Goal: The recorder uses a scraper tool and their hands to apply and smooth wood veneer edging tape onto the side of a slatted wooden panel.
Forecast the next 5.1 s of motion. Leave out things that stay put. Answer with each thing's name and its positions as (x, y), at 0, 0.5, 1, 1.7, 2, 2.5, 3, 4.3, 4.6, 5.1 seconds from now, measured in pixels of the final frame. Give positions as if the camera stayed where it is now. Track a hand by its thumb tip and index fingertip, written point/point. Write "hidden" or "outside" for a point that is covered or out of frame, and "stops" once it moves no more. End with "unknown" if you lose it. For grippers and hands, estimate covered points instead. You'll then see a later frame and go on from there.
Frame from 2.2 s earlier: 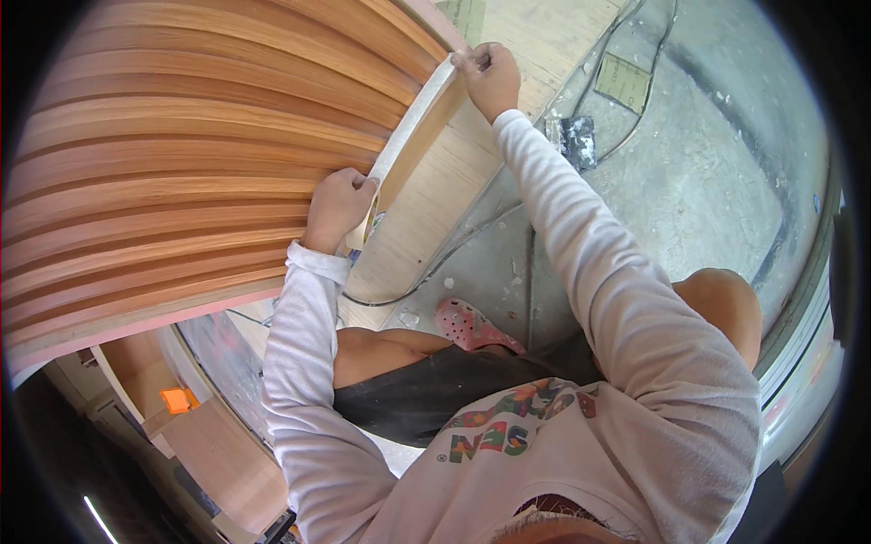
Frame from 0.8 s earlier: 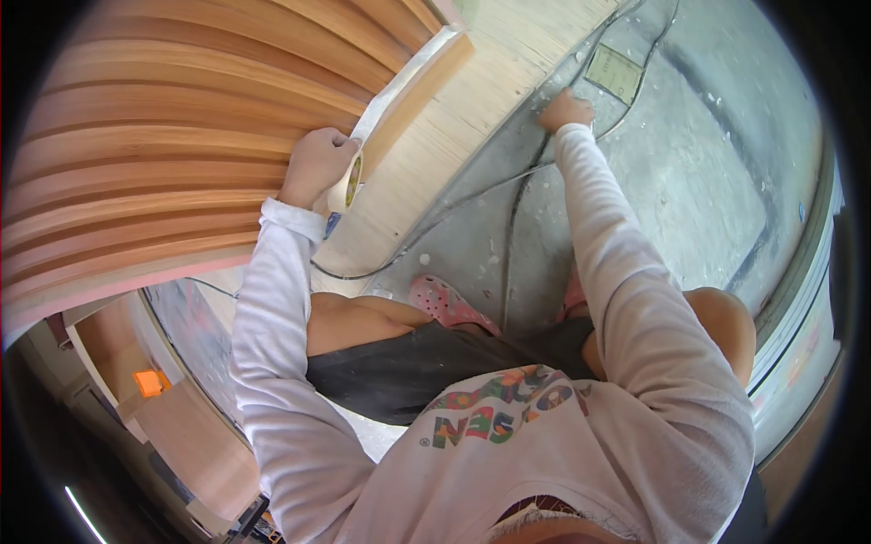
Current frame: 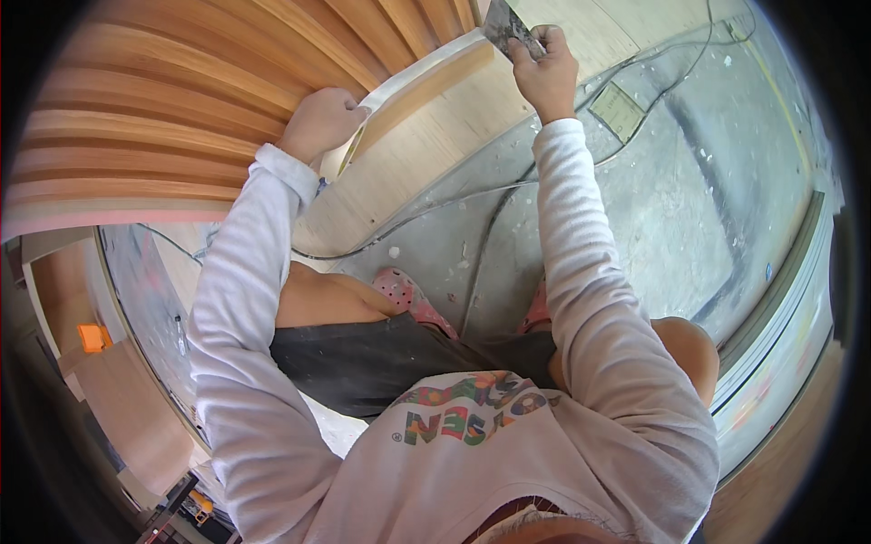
roll of cream tape: (342, 154) (341, 154) (335, 157) (319, 166) (320, 167) (331, 174) (342, 175) hidden hidden (367, 156)
paint-stained black scraper: (510, 30) (496, 28) (541, 84) hidden hidden hidden (575, 153) stops
left hand: (365, 107)/(352, 114) (365, 111)/(352, 113) (364, 109)/(354, 110) (351, 116)/(345, 118) (349, 112)/(338, 116) (354, 115)/(340, 120) stops
right hand: (513, 38)/(534, 38) (504, 35)/(525, 33) (544, 73)/(563, 62) (492, 31)/(498, 32) (498, 28)/(504, 29) (486, 30)/(491, 30) (482, 32)/(486, 30) stops

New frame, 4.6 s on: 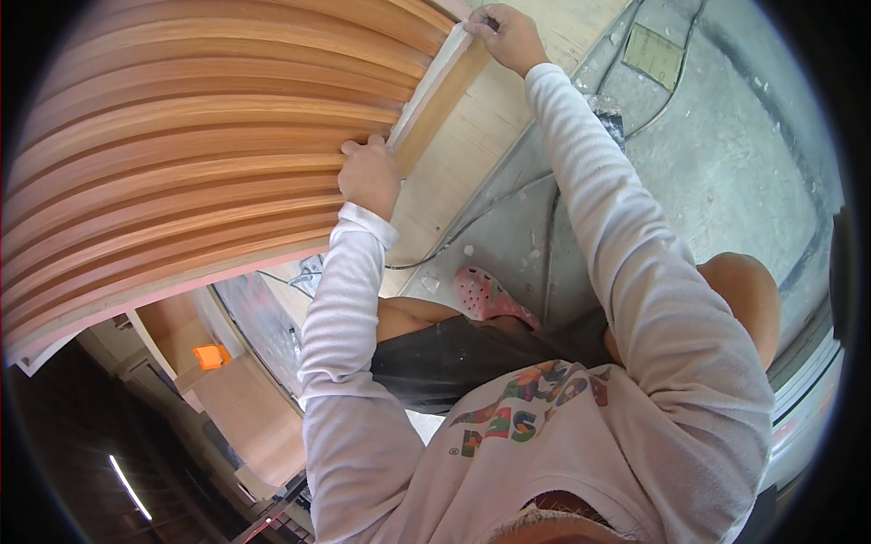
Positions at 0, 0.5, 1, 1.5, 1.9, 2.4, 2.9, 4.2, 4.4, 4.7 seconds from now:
paint-stained black scraper: (607, 125) (607, 125) (607, 125) (607, 125) (607, 125) (607, 125) (607, 125) (525, 28) (498, 27) (479, 25)
left hand: (390, 147)/(377, 149) (391, 141)/(382, 145) (392, 141)/(381, 147) (391, 140)/(382, 147) (393, 140)/(381, 147) (393, 139)/(383, 147) (394, 140)/(384, 146) (397, 135)/(386, 138) stops
right hand: (471, 24)/(478, 21) (468, 25)/(473, 21) (469, 25)/(474, 21) (464, 23)/(475, 16) (475, 24)/(475, 19) (465, 27)/(474, 21) (474, 29)/(491, 21) (523, 21)/(533, 17) (499, 30)/(506, 18) (482, 29)/(482, 13)

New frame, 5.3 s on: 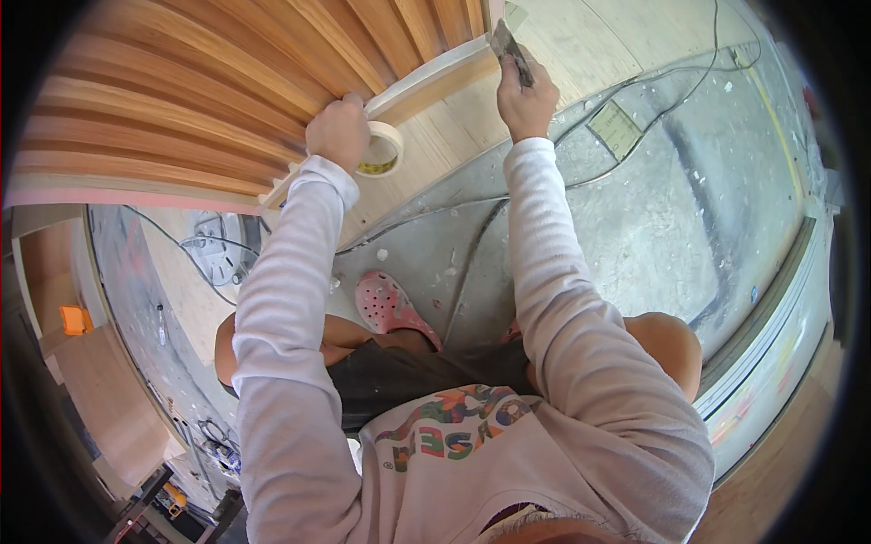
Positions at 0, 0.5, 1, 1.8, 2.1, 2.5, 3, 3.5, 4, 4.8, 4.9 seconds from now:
roll of cream tape: (378, 150) (377, 151) (375, 151) (377, 148) (377, 149) (388, 159) (442, 141) (415, 183) (363, 183) (379, 165) (380, 162)
paint-stained black scraper: (512, 53) (516, 44) (530, 34) (513, 49) (506, 53) (497, 51) (491, 51) (485, 46) (485, 46) (526, 43) (512, 45)
right hand: (510, 57)/(512, 41) (511, 46)/(519, 35) (521, 29)/(521, 28) (494, 49)/(495, 46) (486, 53)/(493, 44) (487, 53)/(494, 49) (483, 52)/(489, 44) (480, 48)/(484, 38) (480, 46)/(484, 38) (524, 34)/(529, 32) (511, 40)/(519, 39)

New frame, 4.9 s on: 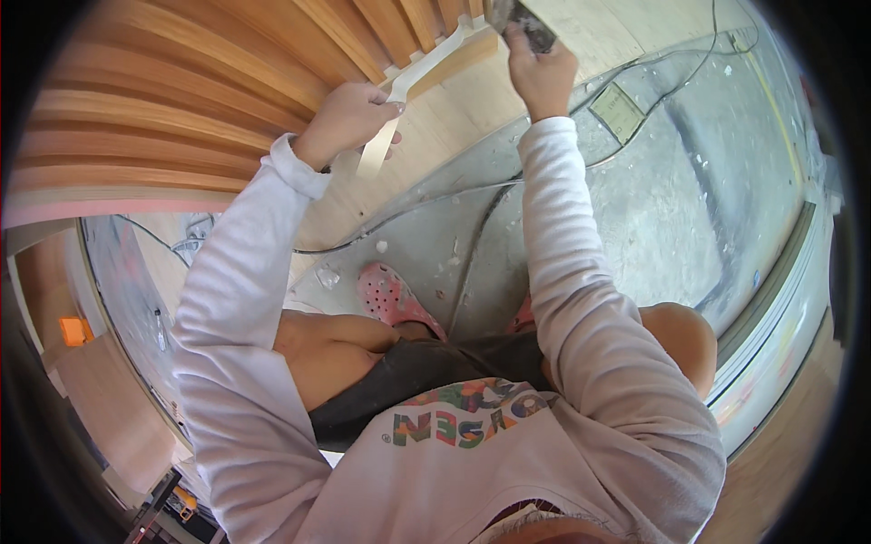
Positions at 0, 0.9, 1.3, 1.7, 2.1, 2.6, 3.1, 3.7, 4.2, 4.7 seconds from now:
roll of cream tape: (377, 150) (376, 149) (376, 148) (378, 148) (378, 146) (378, 148) (358, 145) (347, 141) stops
paint-stained black scraper: (521, 23) (531, 18) (527, 16) (529, 16) (589, 17) (552, 20) (647, 44) (572, 29) (533, 90) (542, 109)
left hand: (404, 104)/(394, 115) (406, 105)/(397, 113) (403, 108)/(397, 115) (406, 106)/(401, 111) (404, 105)/(399, 110) (405, 109)/(400, 115) (377, 109)/(373, 119) (367, 102)/(363, 115) stops
right hand: (513, 20)/(520, 18) (494, 25)/(497, 17) (480, 31)/(482, 17) (468, 31)/(469, 18) (502, 19)/(494, 12) (476, 24)/(479, 22) (525, 15)/(520, 8) (482, 25)/(485, 27) (492, 88)/(502, 83) (461, 40)/(463, 31)

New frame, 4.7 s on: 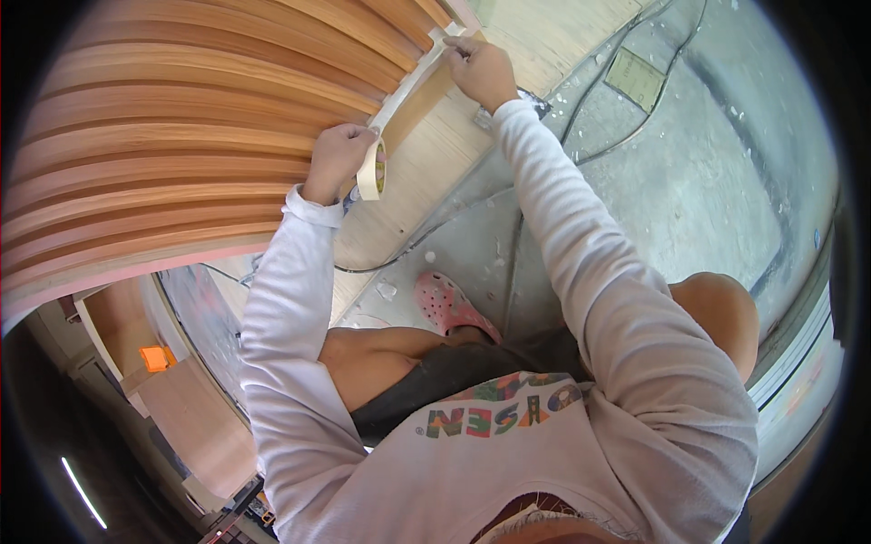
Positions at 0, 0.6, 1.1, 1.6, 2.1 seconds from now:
roll of cream tape: (372, 169) (374, 170) (373, 170) (377, 170) (391, 177)
left hand: (376, 128)/(380, 139) (370, 128)/(374, 136) (368, 131)/(373, 137) (375, 133)/(376, 134) (396, 145)/(393, 143)
right hand: (447, 49)/(449, 38) (423, 104)/(440, 52) (406, 111)/(430, 53) (446, 70)/(446, 34) (450, 59)/(442, 39)

